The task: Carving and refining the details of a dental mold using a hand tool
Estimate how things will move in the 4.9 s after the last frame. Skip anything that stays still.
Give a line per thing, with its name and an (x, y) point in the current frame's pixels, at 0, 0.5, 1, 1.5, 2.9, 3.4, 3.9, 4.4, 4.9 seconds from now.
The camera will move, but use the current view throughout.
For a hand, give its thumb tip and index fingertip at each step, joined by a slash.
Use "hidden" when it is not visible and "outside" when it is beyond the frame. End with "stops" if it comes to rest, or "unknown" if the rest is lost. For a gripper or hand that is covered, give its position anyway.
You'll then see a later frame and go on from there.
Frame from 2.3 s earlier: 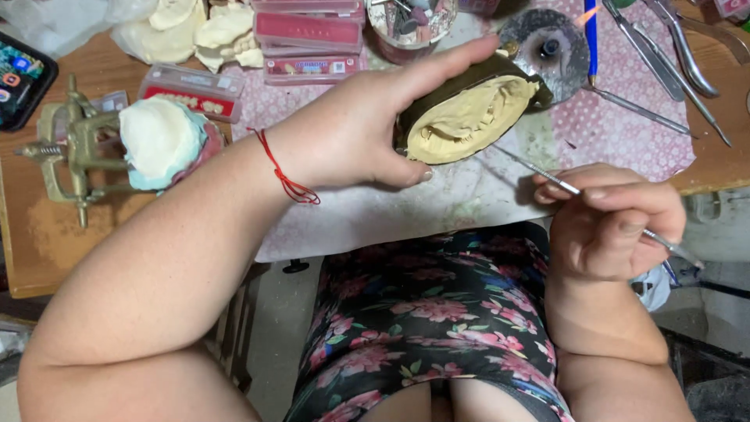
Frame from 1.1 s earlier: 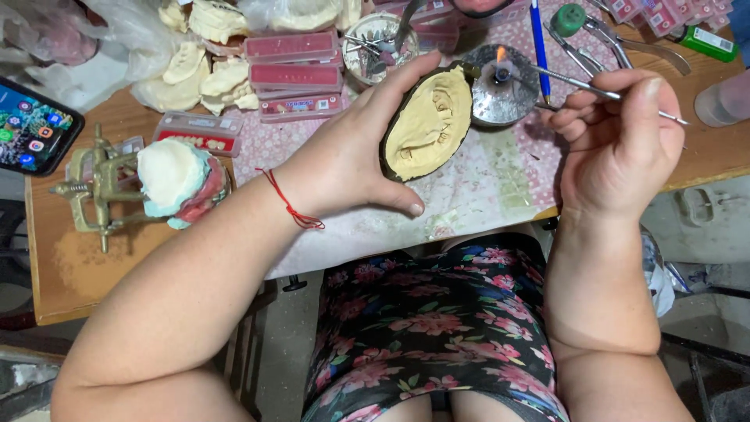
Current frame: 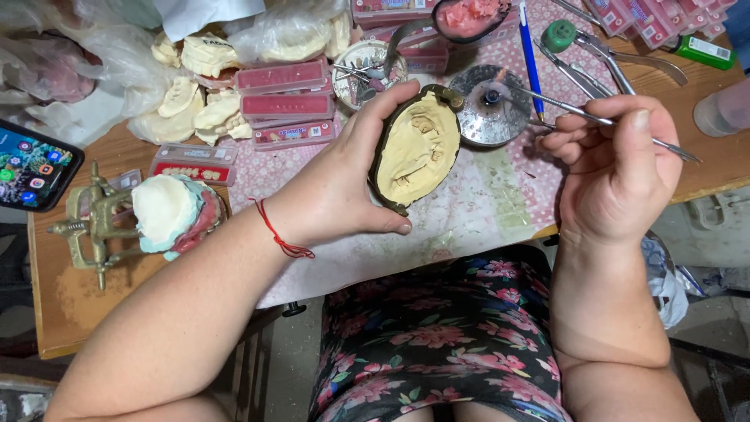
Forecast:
left hand: (408, 235)/(412, 88) (408, 233)/(421, 95) (414, 236)/(417, 92) (384, 206)/(417, 90) (392, 208)/(420, 88) (393, 207)/(419, 87) stops

